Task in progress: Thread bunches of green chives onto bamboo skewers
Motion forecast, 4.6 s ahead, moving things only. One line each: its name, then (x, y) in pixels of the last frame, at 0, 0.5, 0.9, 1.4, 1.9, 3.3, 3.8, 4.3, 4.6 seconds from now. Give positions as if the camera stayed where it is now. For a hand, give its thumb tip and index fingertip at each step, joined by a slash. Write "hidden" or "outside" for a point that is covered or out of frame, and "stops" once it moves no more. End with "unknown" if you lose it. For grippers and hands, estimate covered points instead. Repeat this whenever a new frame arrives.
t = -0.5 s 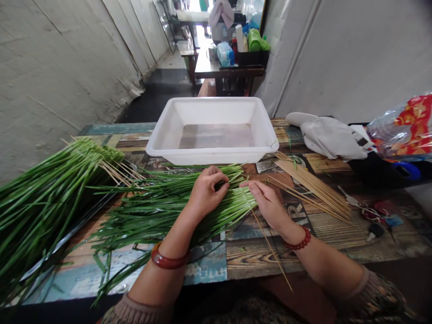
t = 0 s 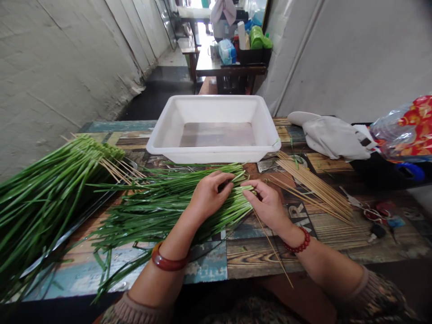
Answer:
bamboo skewer: (265, 232) (265, 232) (265, 231) (265, 230) (265, 231) (265, 231) (264, 232) (269, 241) (270, 244)
left hand: (232, 184)/(236, 181) (232, 184)/(238, 182) (233, 185)/(237, 186) (233, 184)/(238, 188) (233, 185)/(237, 189) (235, 187)/(239, 190) (223, 177)/(230, 178) (228, 183)/(229, 184) (226, 184)/(228, 186)
right hand: (245, 191)/(241, 187) (245, 191)/(241, 187) (245, 192)/(241, 188) (245, 191)/(241, 187) (245, 191)/(241, 188) (244, 192)/(243, 181) (244, 194)/(243, 188) (260, 178)/(242, 184) (259, 178)/(242, 188)

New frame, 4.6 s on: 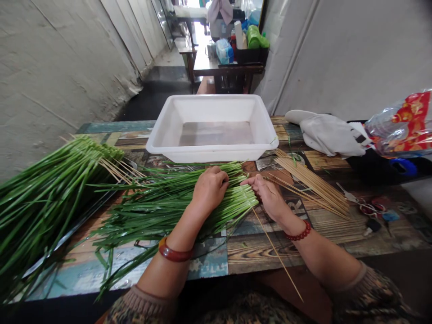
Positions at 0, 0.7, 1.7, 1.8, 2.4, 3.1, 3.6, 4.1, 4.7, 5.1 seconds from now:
bunch of green chives: (188, 221) (187, 219) (186, 219) (186, 219) (186, 219) (187, 218) (185, 219) (188, 222) (184, 242) (174, 300)
bamboo skewer: (269, 239) (263, 228) (262, 227) (263, 227) (263, 227) (263, 227) (264, 229) (270, 235) (275, 198) (296, 220)
left hand: (225, 183)/(227, 185) (232, 181)/(234, 185) (233, 182)/(237, 187) (234, 183)/(238, 186) (233, 182)/(235, 186) (234, 182)/(236, 188) (233, 184)/(237, 189) (243, 192)/(239, 195) (247, 196)/(235, 189) (212, 228)/(218, 196)
right hand: (258, 176)/(241, 186) (244, 189)/(243, 183) (243, 189)/(243, 179) (244, 189)/(243, 179) (244, 189)/(242, 178) (244, 189)/(241, 180) (244, 189)/(243, 183) (244, 190)/(241, 184) (232, 171)/(229, 159) (253, 182)/(226, 168)

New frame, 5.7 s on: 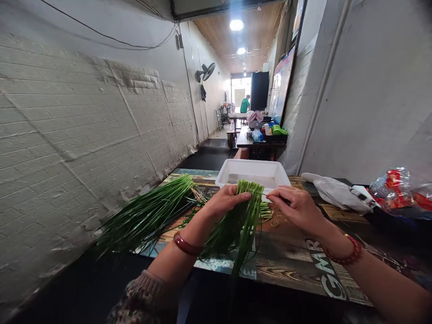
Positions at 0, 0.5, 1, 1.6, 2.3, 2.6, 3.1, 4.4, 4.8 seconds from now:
bunch of green chives: (243, 223) (244, 224) (249, 227) (251, 227) (247, 215) (242, 217) (249, 216) (250, 208) (248, 209)
bamboo skewer: (280, 203) (280, 202) (285, 206) (290, 208) (288, 212) (287, 220) (292, 209) (286, 194) (284, 193)
left hand: (253, 196)/(257, 199) (252, 192)/(258, 195) (257, 197)/(263, 205) (264, 201)/(268, 202) (251, 179)/(248, 176) (259, 195)/(257, 191) (253, 189)/(249, 182) (267, 171)/(265, 175) (260, 174)/(259, 178)
right hand: (271, 196)/(269, 205) (272, 197)/(270, 202) (277, 200)/(274, 204) (278, 202)/(274, 207) (272, 190)/(268, 196) (266, 188)/(265, 195) (276, 193)/(273, 197) (266, 174)/(266, 177) (263, 177)/(266, 181)

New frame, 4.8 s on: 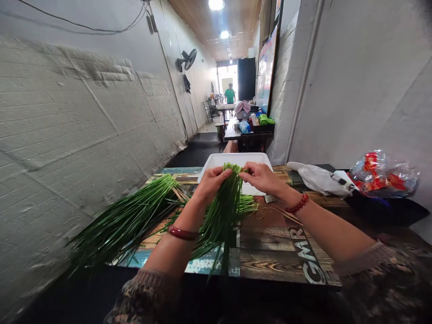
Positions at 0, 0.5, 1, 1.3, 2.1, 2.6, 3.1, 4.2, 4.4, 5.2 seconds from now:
bamboo skewer: (262, 190) (255, 186) (261, 185) (262, 190) (264, 195) (266, 194) (263, 191) (255, 174) stops
left hand: (234, 172)/(236, 176) (234, 171)/(235, 176) (238, 173)/(238, 172) (236, 173)/(237, 173) (236, 174)/(238, 178) (234, 172)/(236, 172) (237, 173)/(239, 171) (228, 174)/(232, 165) (229, 173)/(233, 162) (233, 166)/(233, 169)
right hand: (240, 175)/(244, 178) (235, 173)/(237, 174) (238, 171)/(238, 172) (244, 177)/(245, 179) (249, 177)/(251, 185) (250, 175)/(253, 183) (248, 174)/(250, 181) (247, 173)/(246, 177) stops

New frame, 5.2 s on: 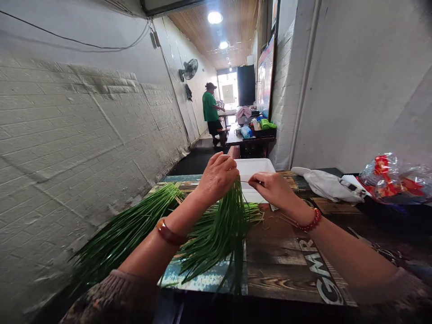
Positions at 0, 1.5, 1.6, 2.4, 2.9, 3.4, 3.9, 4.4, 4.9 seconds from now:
left hand: (236, 176)/(236, 179) (239, 184)/(240, 177) (238, 187)/(238, 184) (232, 188)/(233, 187) (232, 191)/(233, 187) (233, 188)/(234, 183) (227, 188)/(229, 190) (221, 180)/(223, 169) (234, 181)/(234, 184)
right hand: (251, 183)/(249, 187) (253, 184)/(251, 189) (252, 185)/(251, 190) (253, 187)/(252, 191) (257, 186)/(256, 190) (257, 186)/(257, 190) (256, 186)/(256, 192) (260, 179)/(258, 184) (249, 181)/(248, 186)

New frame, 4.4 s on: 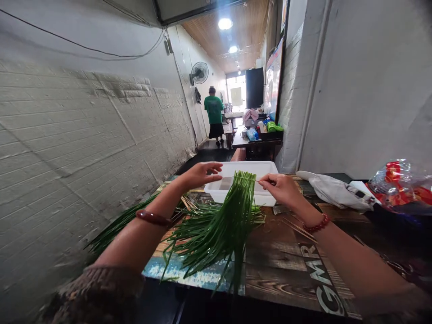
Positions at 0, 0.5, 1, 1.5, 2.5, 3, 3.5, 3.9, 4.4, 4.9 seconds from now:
bunch of green chives: (233, 221) (224, 219) (224, 224) (221, 225) (221, 229) (229, 224) (235, 220) (234, 220) (226, 216) (201, 214)
bamboo skewer: (269, 184) (258, 184) (260, 202) (258, 202) (259, 205) (263, 202) (265, 198) (268, 197) (275, 194) (254, 201)
left hand: (224, 180)/(226, 169) (235, 182)/(236, 185) (237, 190)/(239, 187) (229, 193)/(227, 196) (228, 212)/(234, 199) (229, 229)/(243, 218) (234, 227)/(253, 211) (231, 228)/(249, 222) (232, 232)/(233, 221) (204, 225)/(212, 214)
right hand: (261, 181)/(260, 186) (250, 182)/(249, 188) (241, 185)/(244, 190) (240, 184)/(244, 188) (239, 189)/(242, 194) (244, 184)/(246, 189) (246, 181)/(249, 186) (250, 177)/(254, 183) (259, 173)/(263, 180) (241, 190)/(246, 194)

